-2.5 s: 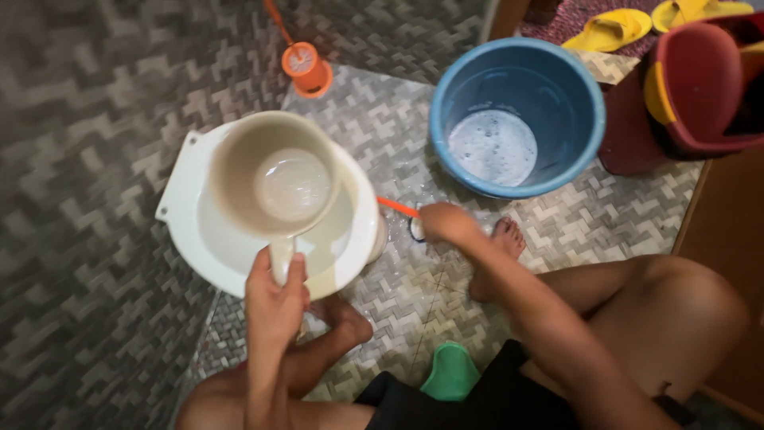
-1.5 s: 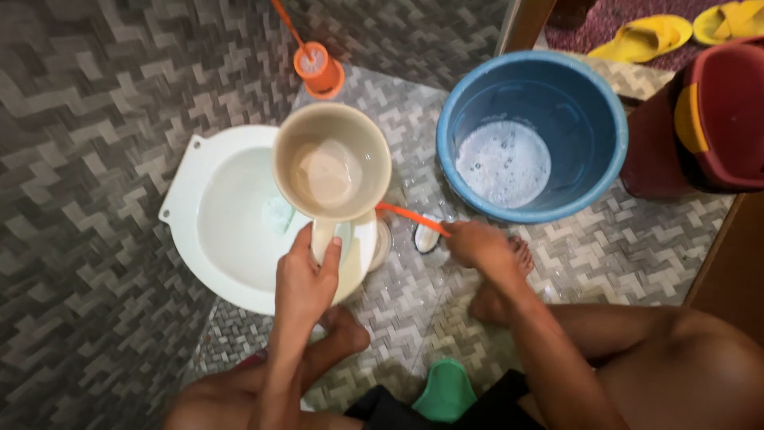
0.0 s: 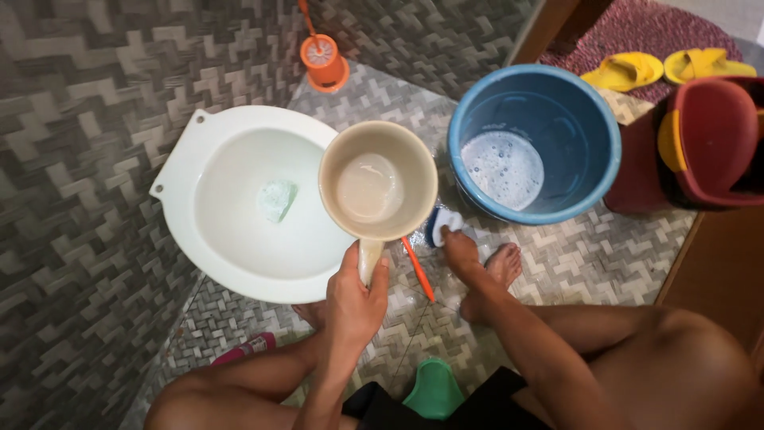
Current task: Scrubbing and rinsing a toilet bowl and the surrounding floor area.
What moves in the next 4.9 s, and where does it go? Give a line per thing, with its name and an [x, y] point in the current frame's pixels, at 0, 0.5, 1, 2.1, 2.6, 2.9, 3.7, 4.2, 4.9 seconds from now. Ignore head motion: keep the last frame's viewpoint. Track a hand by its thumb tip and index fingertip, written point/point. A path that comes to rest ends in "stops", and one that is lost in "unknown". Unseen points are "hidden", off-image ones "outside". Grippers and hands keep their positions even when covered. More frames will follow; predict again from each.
beige water dipper: [377, 182] [166, 163] [81, 226] [368, 173] [366, 167] [351, 164] [326, 165] [324, 177] [332, 181]
long orange scrub brush: [414, 260] [414, 260] [414, 260] [403, 248] [418, 239] [437, 228] [418, 244] [409, 236] [414, 172]
white hand brush with blue bristles: [444, 225] [355, 148] [191, 133] [179, 150] stops
left hand: [383, 259]/[372, 239] [212, 247]/[189, 228] [139, 283]/[136, 286] [358, 253]/[345, 232] [355, 245]/[340, 224] [342, 243]/[328, 220] [326, 245]/[311, 226] [322, 252]/[308, 231] [331, 261]/[320, 238]
right hand: [443, 248]/[443, 232] [361, 169]/[368, 151] [181, 169]/[157, 157] [410, 266]/[420, 259] [401, 216]/[410, 202] [455, 258]/[458, 254] [425, 258]/[432, 257] [428, 242]/[430, 239] [437, 225]/[449, 202]

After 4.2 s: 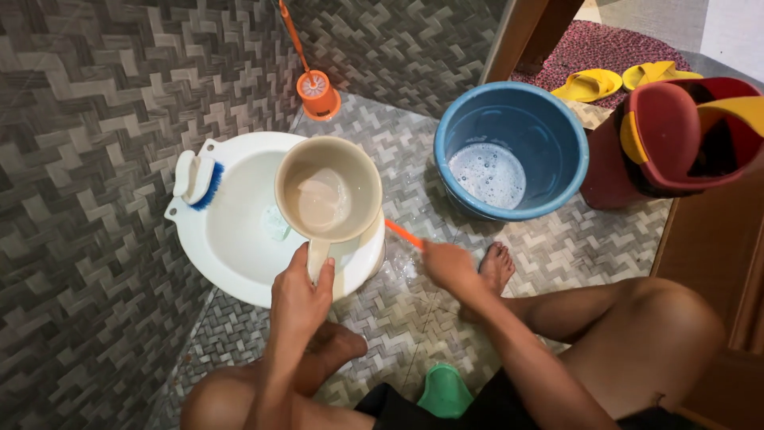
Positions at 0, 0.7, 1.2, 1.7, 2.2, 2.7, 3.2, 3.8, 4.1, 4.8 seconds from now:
beige water dipper: [328, 190] [334, 193] [424, 223] [416, 232] [400, 240] stops
long orange scrub brush: [407, 235] [420, 182] [402, 177] stops
blue plastic bucket: [511, 152] [511, 152] [511, 152] [511, 152] [496, 147] [488, 149] [353, 143] outside outside outside
left hand: [329, 258]/[316, 241] [338, 266]/[326, 246] [432, 281]/[422, 279] [426, 267]/[415, 271] [454, 183]/[429, 171] [434, 186]/[421, 172] [279, 225]/[293, 220] outside outside outside
right hand: [425, 249]/[427, 246] [432, 234]/[441, 212] [470, 246]/[474, 239] [469, 241]/[473, 234] [541, 189]/[573, 179] [550, 165]/[558, 168] [435, 105]/[457, 86] outside outside outside/[234, 428]

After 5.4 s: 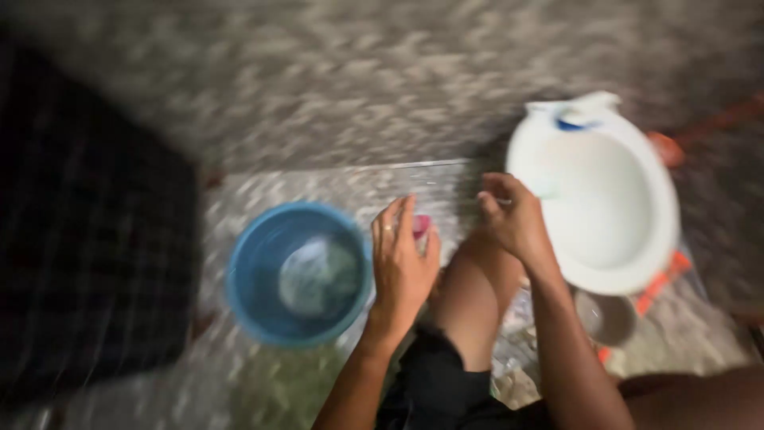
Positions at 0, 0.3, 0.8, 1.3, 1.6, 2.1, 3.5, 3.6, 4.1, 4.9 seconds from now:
beige water dipper: [605, 318] [605, 318] [605, 318] [605, 318] [605, 318] [600, 315] outside outside outside outside
long orange scrub brush: [651, 295] [651, 295] [651, 295] [651, 295] [634, 309] [688, 339] [686, 334] [675, 308] [655, 264] outside
left hand: [432, 227]/[408, 195] [601, 219]/[604, 183] [732, 285]/[744, 260] [648, 331]/[652, 316] [629, 334]/[632, 315] [571, 332]/[564, 294] [757, 285]/[725, 269] [761, 274]/[728, 258] [726, 225]/[703, 210] [720, 238]/[699, 224]
right hand: [484, 195]/[488, 176] [612, 197]/[619, 189] [675, 279]/[683, 280] [593, 345]/[590, 349] [566, 351]/[566, 357] [612, 361]/[618, 368] [616, 363]/[622, 359] [593, 344]/[610, 328] [587, 295]/[594, 292] [711, 385]/[714, 350]

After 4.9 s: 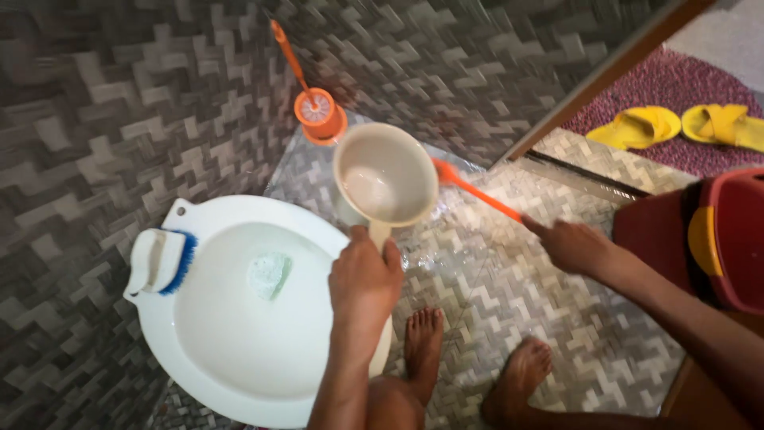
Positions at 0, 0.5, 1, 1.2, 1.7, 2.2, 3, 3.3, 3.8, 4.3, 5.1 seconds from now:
beige water dipper: [384, 176] [383, 183] [482, 206] [514, 204] [481, 190] [502, 204] [534, 213] [518, 208] [529, 214] [524, 208] [513, 203]
long orange scrub brush: [492, 202] [447, 171] [639, 249] [583, 253] [595, 258] [611, 266] [601, 235] [598, 240] [623, 176] [672, 206] [592, 238]
left hand: [389, 240]/[367, 241] [390, 242]/[367, 241] [475, 258]/[451, 251] [500, 259]/[474, 251] [477, 251]/[452, 247] [492, 260]/[466, 253] [519, 265]/[490, 255] [506, 261]/[478, 251] [509, 263]/[483, 253] [506, 260]/[480, 252] [500, 260]/[475, 247]
right hand: [551, 243]/[522, 213] [479, 210]/[466, 186] [617, 308]/[618, 302] [572, 307]/[570, 286] [574, 315]/[565, 276] [591, 328]/[594, 302] [550, 284]/[556, 259] [547, 272]/[553, 253] [575, 211]/[582, 192] [602, 253]/[612, 241] [564, 301]/[561, 266]

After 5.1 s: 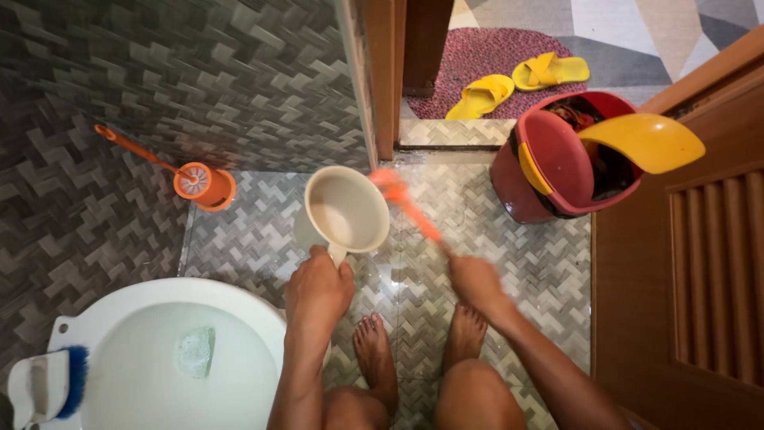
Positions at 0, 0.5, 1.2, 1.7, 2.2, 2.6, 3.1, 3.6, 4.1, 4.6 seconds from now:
beige water dipper: [345, 210] [388, 208] [471, 203] [365, 208] [337, 260] [385, 252] [424, 206] [434, 193] [476, 177] [444, 173]
long orange scrub brush: [415, 215] [485, 218] [490, 234] [490, 234] [490, 234] [490, 234] [474, 216] [475, 154] [570, 174] [544, 158]
red trash bin with yellow lid: [571, 155] [571, 155] [552, 145] [527, 151] [332, 170] [325, 170] stops
left hand: [347, 264]/[326, 261] [382, 257]/[363, 254] [450, 248]/[430, 239] [369, 254]/[345, 255] [337, 299]/[326, 307] [374, 288]/[367, 291] [423, 245]/[399, 243] [427, 237]/[406, 234] [466, 226]/[444, 220] [437, 222]/[417, 218]
right hand: [455, 266]/[443, 237] [505, 268]/[501, 243] [560, 180]/[554, 178] [546, 191]/[542, 192] [377, 183]/[382, 188] [398, 192]/[408, 193] [479, 245]/[486, 242] [468, 198]/[466, 194] [561, 200]/[556, 206] [539, 196]/[534, 202]

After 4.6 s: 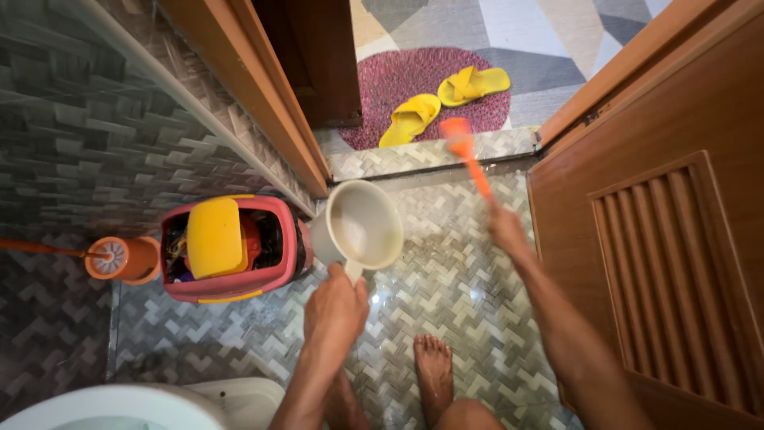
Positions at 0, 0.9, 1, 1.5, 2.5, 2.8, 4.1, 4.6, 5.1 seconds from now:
beige water dipper: [361, 226] [344, 235] [356, 239] [360, 238] [368, 240] [370, 240] [422, 231] [440, 240] [407, 246]
long orange scrub brush: [477, 177] [478, 267] [415, 268] [511, 230] [439, 287] [444, 269] [457, 283] [515, 271] [527, 295]
left hand: [362, 281]/[341, 279] [344, 293]/[323, 290] [352, 293]/[332, 291] [358, 292]/[337, 289] [362, 294]/[340, 288] [366, 290]/[344, 284] [405, 284]/[383, 275] [418, 291]/[399, 279] [386, 297]/[366, 282]
right hand: [490, 209]/[487, 215] [484, 295]/[481, 304] [435, 293]/[431, 289] [522, 264]/[517, 237] [462, 328]/[455, 302] [463, 305]/[465, 310] [453, 308]/[444, 273] [503, 311]/[509, 287] [520, 325]/[520, 303]

